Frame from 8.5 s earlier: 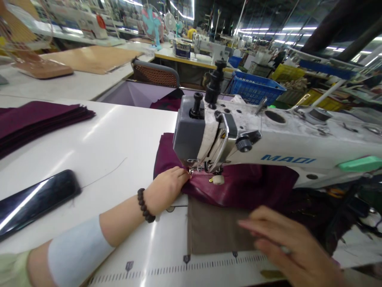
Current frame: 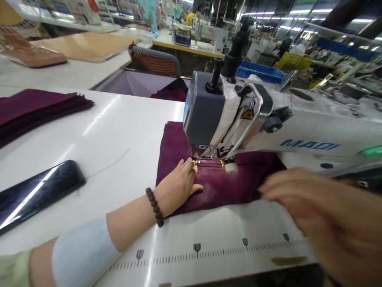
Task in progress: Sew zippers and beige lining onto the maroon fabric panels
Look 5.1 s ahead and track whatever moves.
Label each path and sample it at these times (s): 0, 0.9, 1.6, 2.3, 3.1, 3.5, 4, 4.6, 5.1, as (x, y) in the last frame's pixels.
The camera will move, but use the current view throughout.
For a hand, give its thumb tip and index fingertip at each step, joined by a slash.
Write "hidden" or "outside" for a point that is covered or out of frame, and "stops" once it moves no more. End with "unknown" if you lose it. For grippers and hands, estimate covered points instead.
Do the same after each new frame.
maroon fabric panel with zipper and beige lining: (218, 182) (218, 180) (218, 179) (215, 178) (228, 222) (222, 227) (221, 225) (219, 220) (215, 221)
left hand: (203, 189)/(197, 168) (203, 188)/(198, 166) (203, 184)/(199, 161) (202, 182)/(199, 157) (182, 169)/(184, 166) (199, 204)/(197, 171) (184, 202)/(197, 172) (195, 206)/(197, 172) (192, 207)/(196, 171)

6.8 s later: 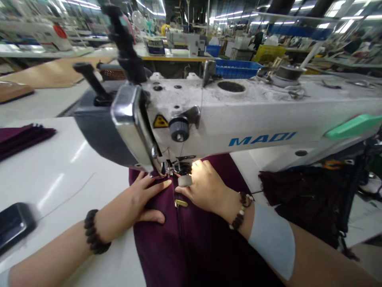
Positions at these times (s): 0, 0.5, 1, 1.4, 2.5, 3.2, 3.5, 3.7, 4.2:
maroon fabric panel with zipper and beige lining: (194, 231) (189, 229) (189, 232) (190, 237) hidden (202, 272) (194, 280) (193, 269) (189, 260)
left hand: (167, 216)/(172, 183) (167, 219)/(172, 182) outside/(168, 255) outside unknown
right hand: (175, 190)/(179, 175) (181, 182)/(181, 177) (210, 243)/(183, 232) outside/(179, 272) unknown

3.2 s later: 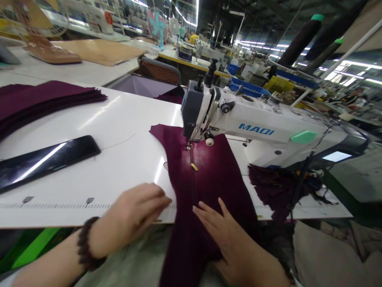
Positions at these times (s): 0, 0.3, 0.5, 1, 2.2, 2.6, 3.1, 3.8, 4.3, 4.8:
maroon fabric panel with zipper and beige lining: (204, 195) (200, 196) (199, 195) (196, 192) (194, 181) (193, 178) (192, 178) (191, 175) (191, 169) (191, 162)
left hand: (168, 202)/(171, 206) (188, 203)/(190, 189) (186, 213)/(192, 193) (186, 203)/(191, 187) (182, 195)/(189, 183) (181, 186)/(188, 173) (181, 184)/(188, 169) (180, 199)/(190, 180) (181, 183)/(189, 168) (183, 178)/(191, 165)
right hand: (210, 254)/(190, 215) (193, 285)/(185, 223) (198, 271)/(188, 220) (198, 178)/(190, 166) (193, 169)/(190, 156) (191, 158)/(190, 148) (192, 164)/(192, 149) (196, 175)/(191, 161) (195, 162)/(191, 151) (194, 157)/(191, 148)

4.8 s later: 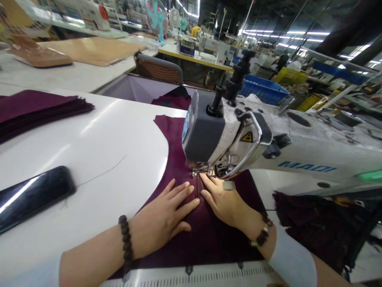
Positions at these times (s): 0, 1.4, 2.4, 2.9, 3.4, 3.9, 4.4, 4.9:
maroon fabric panel with zipper and beige lining: (200, 198) (193, 180) (189, 176) (210, 200) (206, 214) (206, 216) (204, 214) (202, 213)
left hand: (190, 224)/(200, 202) (191, 196)/(197, 181) (191, 195)/(198, 181) (183, 182)/(186, 175) (197, 210)/(194, 183) (197, 211)/(193, 177) (194, 207)/(195, 176) (195, 204)/(194, 176)
right hand: (204, 190)/(198, 175) (206, 177)/(200, 180) unknown

